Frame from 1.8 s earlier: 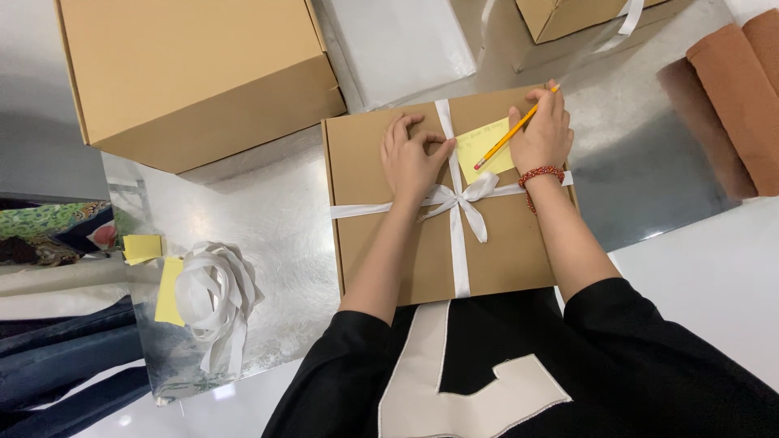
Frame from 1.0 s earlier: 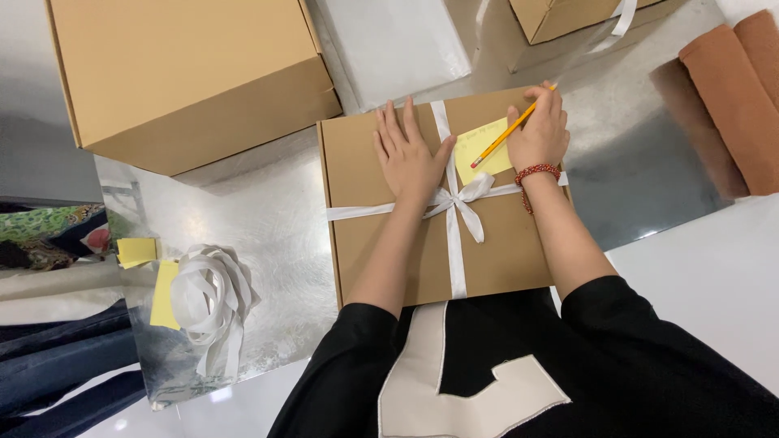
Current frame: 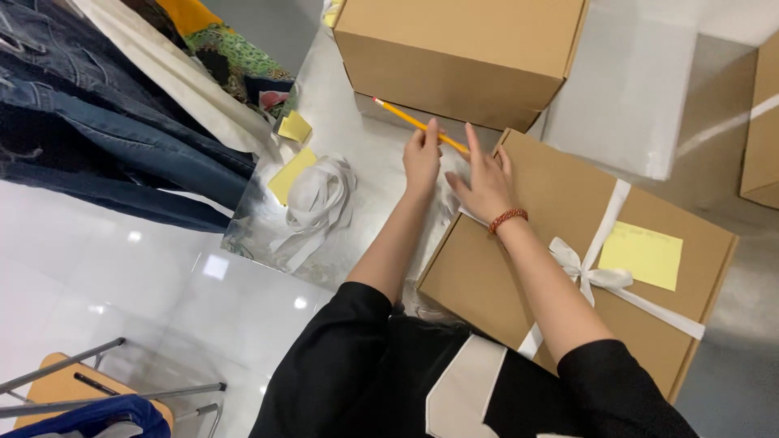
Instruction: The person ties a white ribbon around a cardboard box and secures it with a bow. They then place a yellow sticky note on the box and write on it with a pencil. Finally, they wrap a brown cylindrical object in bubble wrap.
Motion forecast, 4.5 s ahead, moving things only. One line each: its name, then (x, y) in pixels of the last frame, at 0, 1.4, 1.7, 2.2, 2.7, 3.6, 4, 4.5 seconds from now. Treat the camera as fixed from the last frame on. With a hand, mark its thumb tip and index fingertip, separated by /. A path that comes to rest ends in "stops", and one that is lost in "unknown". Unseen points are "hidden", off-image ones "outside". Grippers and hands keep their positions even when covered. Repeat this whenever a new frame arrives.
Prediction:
yellow pencil: (422, 127) (389, 108) stops
ribbon-tied cardboard box with sticky note: (582, 265) (582, 265) (572, 264) (605, 266) (609, 288) outside outside outside
left hand: (433, 121)/(443, 133) (435, 201)/(439, 200) (438, 212)/(441, 214) (474, 211)/(477, 207) (490, 246)/(487, 227) outside outside outside
right hand: (451, 171)/(470, 126) (674, 295)/(720, 283) (685, 375)/(644, 364) (760, 423)/(694, 378) (675, 378)/(664, 365) outside unknown

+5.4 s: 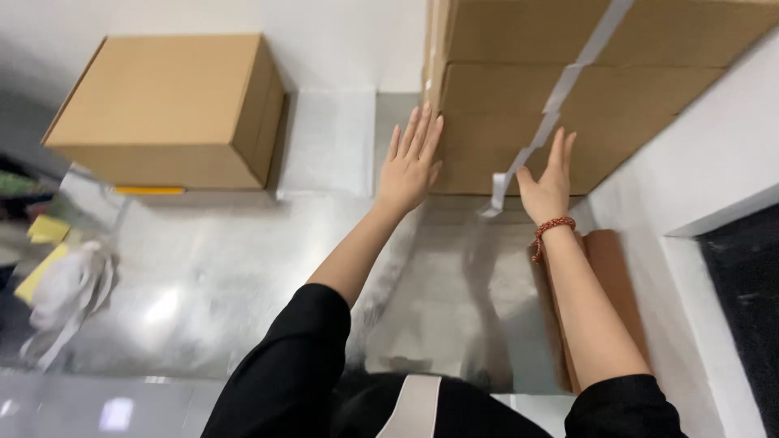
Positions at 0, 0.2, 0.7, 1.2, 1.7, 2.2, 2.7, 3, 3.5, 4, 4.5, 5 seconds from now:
clear plastic bag: (329, 144) (329, 144) (329, 144) (322, 150) (348, 173) (423, 246) (367, 251) (354, 251) (359, 253) (361, 254) (327, 273) (293, 227)
left hand: (436, 164)/(440, 124) (368, 248)/(355, 220) (320, 257)/(304, 241) (320, 251)/(304, 233) (284, 260)/(278, 248) (356, 258)/(356, 260) (313, 286)/(309, 285) (303, 279)/(314, 277) (292, 281)/(310, 279) (276, 275)/(280, 256) (252, 284)/(257, 287) (224, 318)/(220, 327)
right hand: (519, 171)/(561, 129) (445, 234)/(466, 204) (360, 224)/(368, 198) (362, 194)/(369, 186) (403, 224)/(405, 220) (503, 260)/(499, 252) (394, 281)/(389, 268) (338, 318)/(335, 302) (352, 318)/(350, 303) (356, 313)/(355, 302) (373, 282)/(374, 279) (329, 167)/(335, 124)

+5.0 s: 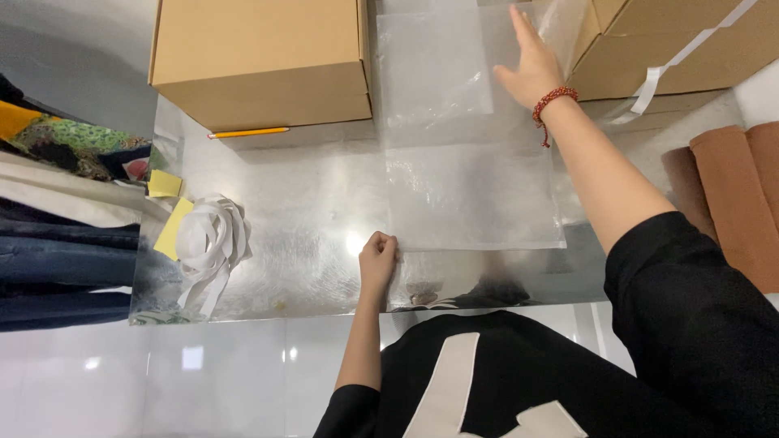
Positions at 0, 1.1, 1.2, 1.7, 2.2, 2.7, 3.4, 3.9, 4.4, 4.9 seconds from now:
clear plastic bag: (470, 140) (485, 151) (485, 155) (486, 158) (483, 157) (481, 149) (476, 132) (470, 118) (495, 143) (517, 157)
brown fabric roll: (738, 207) (738, 207) (738, 207) (738, 207) (738, 207) (738, 207) (738, 207) (715, 203) (662, 205) (642, 201)
left hand: (394, 242)/(395, 251) (447, 253)/(440, 238) (444, 250)/(438, 243) (436, 248)/(435, 245) (425, 252)/(430, 245) (464, 207)/(477, 188) (466, 216)/(482, 188) (465, 202)/(458, 175) (495, 228)/(490, 205) (520, 250)/(521, 229)
right hand: (504, 68)/(513, 14) (503, 254)/(506, 242) (502, 251)/(502, 243) (454, 261)/(452, 246) (537, 237)/(562, 213) (464, 228)/(483, 200) (474, 209)/(490, 168) (717, 235)/(752, 221) (685, 211)/(715, 198) (671, 245)/(698, 206)

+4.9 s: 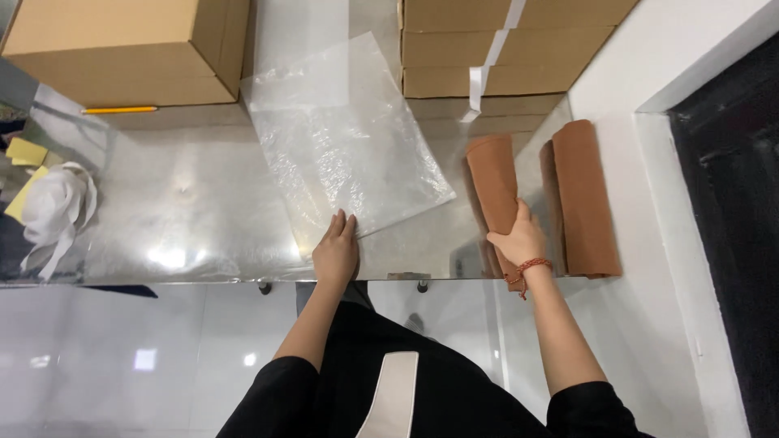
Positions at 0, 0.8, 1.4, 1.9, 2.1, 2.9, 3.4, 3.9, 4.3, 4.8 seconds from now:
clear plastic bag: (347, 146) (348, 151) (356, 154) (342, 151) (332, 141) (335, 167) (336, 182) (343, 181) (338, 176) (330, 173)
brown fabric roll: (500, 201) (433, 264) (401, 193) (378, 171) (369, 167) (337, 172) (337, 190) (334, 191) (323, 169) (307, 145)
left hand: (352, 235)/(354, 215) (350, 208)/(353, 197) (364, 241)/(370, 226) (341, 247)/(336, 256) (312, 237)/(300, 233) (310, 279)/(299, 259) (286, 268)/(273, 261) (304, 248)/(281, 246) (308, 248)/(278, 245) (288, 247)/(261, 244)
right hand: (488, 235)/(517, 200) (442, 282)/(430, 257) (404, 192)/(394, 197) (373, 171)/(370, 189) (363, 160)/(363, 184) (316, 177)/(334, 182) (347, 214)/(367, 173) (332, 256)/(332, 226) (316, 223)/(306, 209) (315, 187)/(298, 167)

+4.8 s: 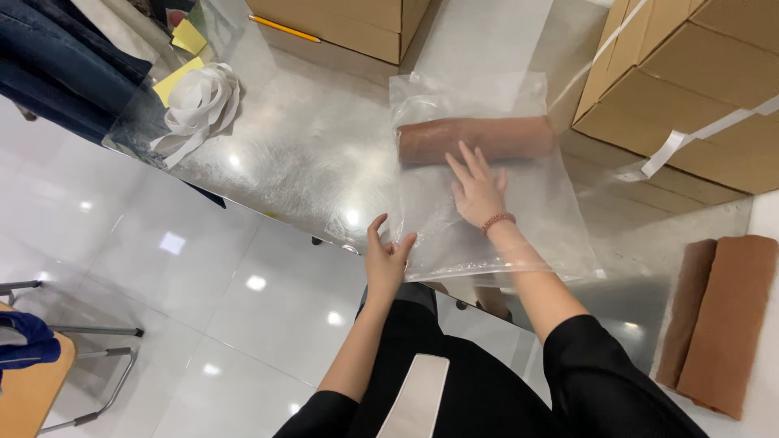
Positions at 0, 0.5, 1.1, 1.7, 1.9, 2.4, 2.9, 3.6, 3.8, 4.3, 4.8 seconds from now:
clear plastic bag: (487, 180) (486, 173) (481, 174) (474, 178) (472, 179) (474, 187) (453, 209) (452, 202) (454, 206) (452, 202) (467, 184)
brown fabric roll: (475, 141) (473, 126) (464, 85) (465, 91) (465, 91) (465, 100) (466, 111) stops
left hand: (414, 235)/(384, 218) (432, 216)/(392, 195) (426, 221)/(389, 203) (418, 225)/(390, 206) (396, 215)/(392, 209) (401, 224)/(398, 230) (374, 250)/(363, 256) (424, 174)/(415, 144) (421, 178)/(413, 152) (421, 172)/(413, 150) (438, 152)/(430, 131)
right hand: (456, 183)/(447, 156) (457, 166)/(462, 138) (456, 127)/(455, 100) (502, 201)/(523, 184) (510, 237)/(529, 218) (564, 300)/(547, 290) (567, 235)/(563, 214) (460, 159)/(467, 131) (457, 170)/(466, 146) (445, 170)/(443, 151) (507, 156)/(521, 138)

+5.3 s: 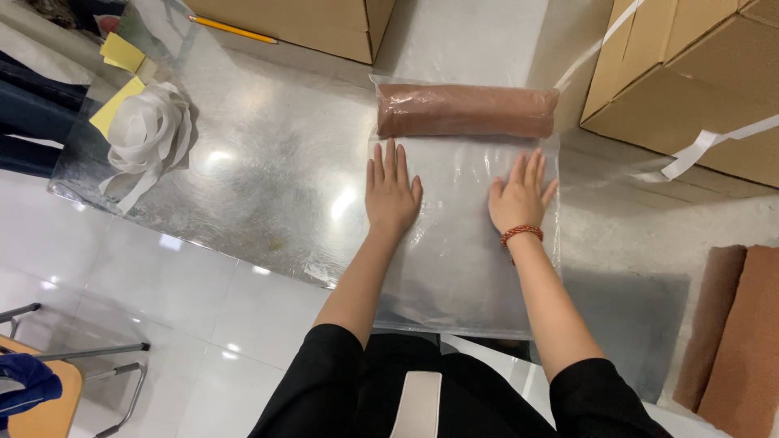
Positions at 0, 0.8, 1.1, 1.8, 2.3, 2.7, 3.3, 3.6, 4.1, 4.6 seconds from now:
clear plastic bag: (465, 207) (459, 214) (464, 221) (462, 222) (461, 223) (464, 221) (462, 248) (468, 252) (464, 233) (463, 243)
left hand: (418, 178)/(401, 149) (407, 194)/(383, 168) (401, 206)/(378, 179) (386, 247)/(363, 219) (493, 325)/(493, 283) (491, 328)/(518, 311) (355, 339)/(366, 309) (339, 311)/(355, 281) (375, 234)/(368, 229) (374, 240)/(370, 239)
right hand: (495, 178)/(517, 152) (483, 203)/(507, 179) (399, 256)/(403, 225) (536, 303)/(566, 283) (562, 313)/(549, 315) (561, 317)/(551, 313) (542, 361)/(541, 377) (566, 323)/(564, 321) (544, 240)/(553, 238) (557, 249)/(559, 248)

